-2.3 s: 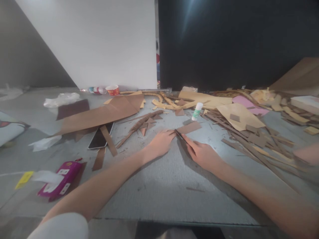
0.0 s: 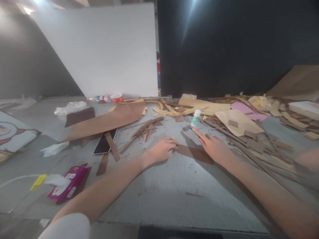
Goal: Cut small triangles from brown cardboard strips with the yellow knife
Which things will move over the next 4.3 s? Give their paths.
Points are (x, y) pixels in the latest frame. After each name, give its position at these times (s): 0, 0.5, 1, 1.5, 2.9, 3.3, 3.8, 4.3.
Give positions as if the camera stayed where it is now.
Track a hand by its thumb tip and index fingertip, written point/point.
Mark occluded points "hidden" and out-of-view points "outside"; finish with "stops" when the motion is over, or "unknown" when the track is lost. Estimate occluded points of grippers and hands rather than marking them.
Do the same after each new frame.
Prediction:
short brown cardboard strip: (193, 153) (194, 157) (188, 151) (187, 154) (195, 164) (196, 166) stops
left hand: (170, 148)/(178, 151) (178, 149)/(176, 146) (179, 149)/(175, 146) (182, 152)/(180, 153) (189, 155)/(186, 162) stops
right hand: (200, 140)/(195, 130) (199, 141)/(193, 134) (186, 155)/(187, 151) (186, 158)/(188, 154) (188, 157)/(190, 161) (188, 158)/(190, 161) (189, 159)/(191, 163) (191, 159)/(192, 163)

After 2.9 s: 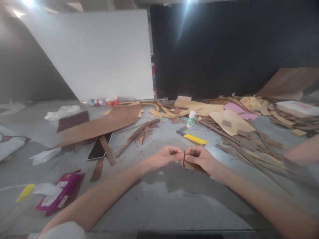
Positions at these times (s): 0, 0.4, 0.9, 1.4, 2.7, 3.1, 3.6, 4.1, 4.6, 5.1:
short brown cardboard strip: (191, 165) (192, 166) (193, 168) (193, 168) (200, 162) (192, 161) (173, 162) (174, 158) stops
small brown cardboard triangle: (182, 161) (182, 162) (183, 164) (183, 164) (156, 133) (156, 132) (151, 133) stops
left hand: (185, 156)/(182, 163) (185, 157)/(182, 164) (186, 159)/(183, 165) (185, 158)/(183, 164) (161, 131)/(161, 136) (162, 131)/(162, 130) (179, 143)/(190, 161) (181, 145)/(184, 158) (181, 144)/(188, 157) (185, 156)/(188, 160)
right hand: (184, 158)/(187, 162) (185, 159)/(187, 162) (186, 161)/(188, 164) (187, 160)/(189, 164) (189, 141)/(188, 146) (190, 140)/(189, 143) (184, 147)/(183, 149) (183, 148)/(182, 152) (188, 142)/(190, 151) (187, 147)/(190, 154)

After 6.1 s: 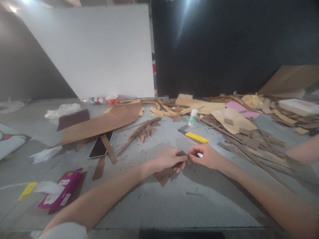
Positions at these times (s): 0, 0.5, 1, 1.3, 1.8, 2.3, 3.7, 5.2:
short brown cardboard strip: (169, 171) (170, 170) (170, 170) (169, 165) (169, 169) (170, 168) (180, 144) (174, 144)
left hand: (191, 158)/(186, 165) (190, 155)/(184, 160) (187, 149)/(184, 154) (184, 147)/(184, 151) (190, 154)/(187, 162) (189, 152)/(188, 161) (175, 152)/(182, 149) (176, 154)/(182, 151)
right hand: (190, 157)/(191, 161) (189, 155)/(190, 159) (191, 153)/(191, 155) (191, 146)/(189, 148) (189, 147)/(184, 148) (186, 149)/(187, 154) (189, 142)/(189, 145) (188, 152)/(186, 155)

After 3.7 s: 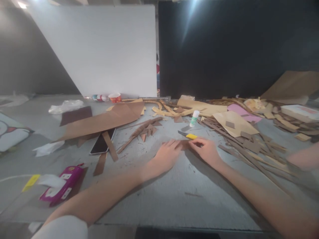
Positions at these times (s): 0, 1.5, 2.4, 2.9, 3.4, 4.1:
short brown cardboard strip: (180, 145) (174, 144) stops
right hand: (189, 142)/(189, 146) (188, 152)/(186, 156) (189, 152)/(186, 156) (188, 152)/(186, 156) (189, 153)/(189, 158) (190, 151)/(196, 159)

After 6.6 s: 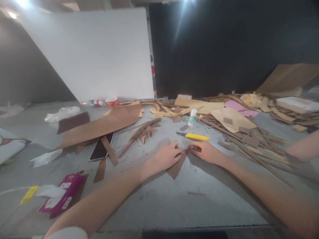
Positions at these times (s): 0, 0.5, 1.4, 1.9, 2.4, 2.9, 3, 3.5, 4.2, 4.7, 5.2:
yellow utility knife: (194, 137) (194, 137) (194, 137) (194, 137) (194, 137) (194, 137) (192, 136) (194, 132) (198, 129) (185, 139) (182, 144)
short brown cardboard strip: (177, 165) (170, 163) (172, 169) (174, 171) (184, 168) (190, 163) (187, 157) (182, 155) (177, 139) (179, 134) (178, 135)
left hand: (182, 155)/(183, 156) (184, 145)/(185, 152) (190, 154)/(187, 162) (189, 154)/(185, 163) (187, 151)/(179, 161) (181, 150)/(175, 156) (178, 146)/(173, 153) (173, 146)/(175, 147) (165, 149)/(170, 141) (168, 149)/(172, 139) (169, 149)/(175, 141)
right hand: (190, 150)/(188, 152) (188, 150)/(187, 152) (187, 151)/(186, 154) (187, 151)/(192, 158) (188, 146)/(193, 152) (190, 143)/(189, 144) (193, 141)/(190, 138) (198, 137)/(197, 136) (200, 133)/(200, 135) (192, 143)/(188, 140) (186, 150)/(181, 141)

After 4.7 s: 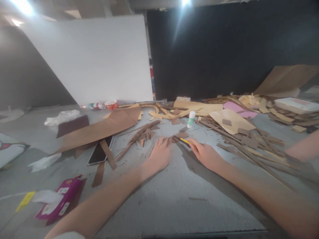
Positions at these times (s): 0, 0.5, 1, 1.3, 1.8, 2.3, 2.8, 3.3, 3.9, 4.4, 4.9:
yellow utility knife: (184, 141) (181, 147) (179, 147) (179, 146) (179, 146) (181, 146) (183, 146) (191, 150) (193, 136) stops
short brown cardboard strip: (178, 137) (177, 137) (177, 137) (178, 137) (178, 137) (178, 137) (178, 137) (178, 138) (186, 154) (183, 153) (184, 156)
left hand: (168, 152)/(172, 141) (168, 152)/(174, 144) (168, 151)/(173, 144) (167, 152)/(173, 145) (167, 151)/(173, 144) (168, 150)/(174, 144) (169, 150)/(175, 146) (168, 150)/(172, 147) (170, 151)/(177, 155) (175, 150)/(177, 148) (181, 154)/(179, 159)
right hand: (191, 146)/(187, 142) (185, 153)/(180, 144) (183, 152)/(178, 143) (183, 151)/(177, 142) (184, 153)/(178, 143) (184, 150)/(177, 141) (186, 150)/(178, 142) (193, 152)/(184, 145) (195, 141)/(192, 136) (182, 157)/(186, 151) (186, 149)/(189, 155)

